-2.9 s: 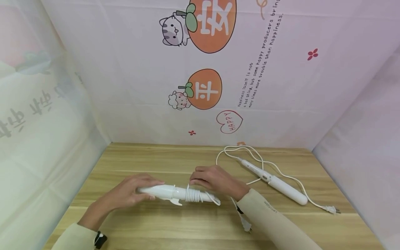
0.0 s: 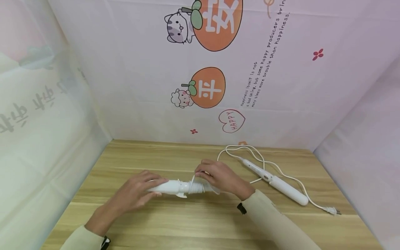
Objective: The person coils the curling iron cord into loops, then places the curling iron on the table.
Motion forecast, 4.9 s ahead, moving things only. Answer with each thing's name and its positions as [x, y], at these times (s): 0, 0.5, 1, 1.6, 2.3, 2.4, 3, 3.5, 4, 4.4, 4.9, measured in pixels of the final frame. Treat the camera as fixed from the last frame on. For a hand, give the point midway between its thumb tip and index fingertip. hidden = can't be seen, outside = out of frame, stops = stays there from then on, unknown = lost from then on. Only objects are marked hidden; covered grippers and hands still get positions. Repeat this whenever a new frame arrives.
white curling iron with cord: [180, 187] [182, 191] [184, 175] [181, 168] [178, 170] [178, 171] [182, 193] [185, 195] [185, 181] [183, 177] [182, 174]
left hand: [168, 188] [169, 190] [171, 179] [168, 174] [166, 176] [166, 177] [172, 193] [172, 193] [173, 183] [172, 180] [172, 178]
right hand: [199, 176] [197, 183] [198, 184] [197, 184] [199, 184] [200, 183] [199, 185] [197, 187] [198, 187] [195, 182] [196, 177]

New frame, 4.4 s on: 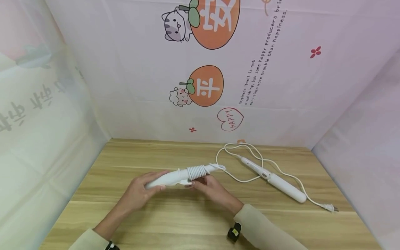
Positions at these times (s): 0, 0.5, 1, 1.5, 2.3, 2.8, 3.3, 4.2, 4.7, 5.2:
left hand: [170, 179] [170, 176] [171, 174] [170, 171] [170, 169] [169, 167] [172, 166] [180, 163] [199, 163] [210, 162]
right hand: [194, 180] [195, 176] [193, 176] [191, 177] [188, 184] [192, 184] [201, 186] [216, 182] [225, 181] [241, 177]

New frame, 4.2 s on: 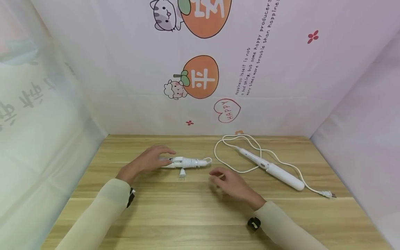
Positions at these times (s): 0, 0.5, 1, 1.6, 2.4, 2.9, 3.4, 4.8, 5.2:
white curling iron with cord: [268, 167] [268, 167] [268, 167] [268, 167] [268, 167] [269, 167] [270, 169] [272, 176] [262, 175]
left hand: [178, 157] [196, 156] [208, 156] [218, 156] [227, 159] [233, 160] [237, 160] [234, 169] [224, 169]
right hand: [214, 175] [223, 174] [239, 169] [260, 164] [282, 166] [283, 171] [284, 173] [290, 178] [279, 175]

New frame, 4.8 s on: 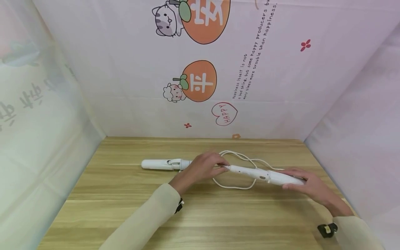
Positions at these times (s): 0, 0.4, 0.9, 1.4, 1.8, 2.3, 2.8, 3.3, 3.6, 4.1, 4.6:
white curling iron with cord: [268, 176] [258, 175] [242, 170] [225, 168] [220, 168] [224, 154] [227, 149] [227, 171] [231, 178] [230, 162] [234, 151]
left hand: [232, 170] [221, 170] [203, 169] [185, 170] [178, 168] [177, 153] [192, 169] [194, 176] [193, 172] [196, 167] [204, 177]
right hand: [285, 179] [275, 176] [259, 170] [248, 167] [242, 166] [246, 157] [248, 153] [250, 169] [253, 173] [252, 164] [256, 156]

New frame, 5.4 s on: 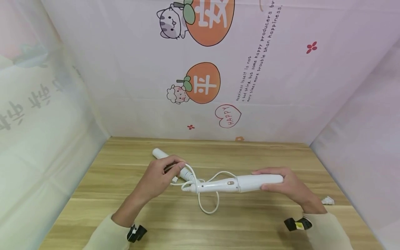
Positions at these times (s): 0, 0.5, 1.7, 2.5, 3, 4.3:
white curling iron with cord: [238, 184] [244, 173] [235, 180] [230, 174] [232, 182] [227, 159]
left hand: [190, 167] [198, 179] [201, 187] [196, 176] [197, 173] [200, 167]
right hand: [261, 180] [266, 173] [258, 178] [251, 176] [254, 180] [248, 161]

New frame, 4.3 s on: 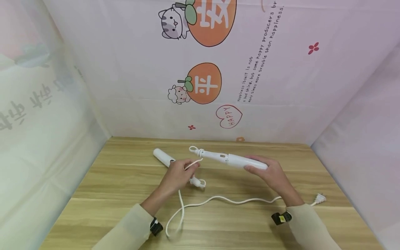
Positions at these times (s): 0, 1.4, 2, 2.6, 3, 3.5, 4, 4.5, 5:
white curling iron with cord: [228, 159] [229, 164] [229, 160] [227, 170] [229, 177] [231, 172] [229, 159] [227, 168] [227, 180]
left hand: [201, 167] [203, 168] [204, 170] [197, 163] [196, 164] [199, 175] [202, 174] [200, 171] [197, 169]
right hand: [249, 162] [249, 166] [249, 162] [249, 170] [251, 175] [252, 171] [250, 162] [249, 169] [250, 177]

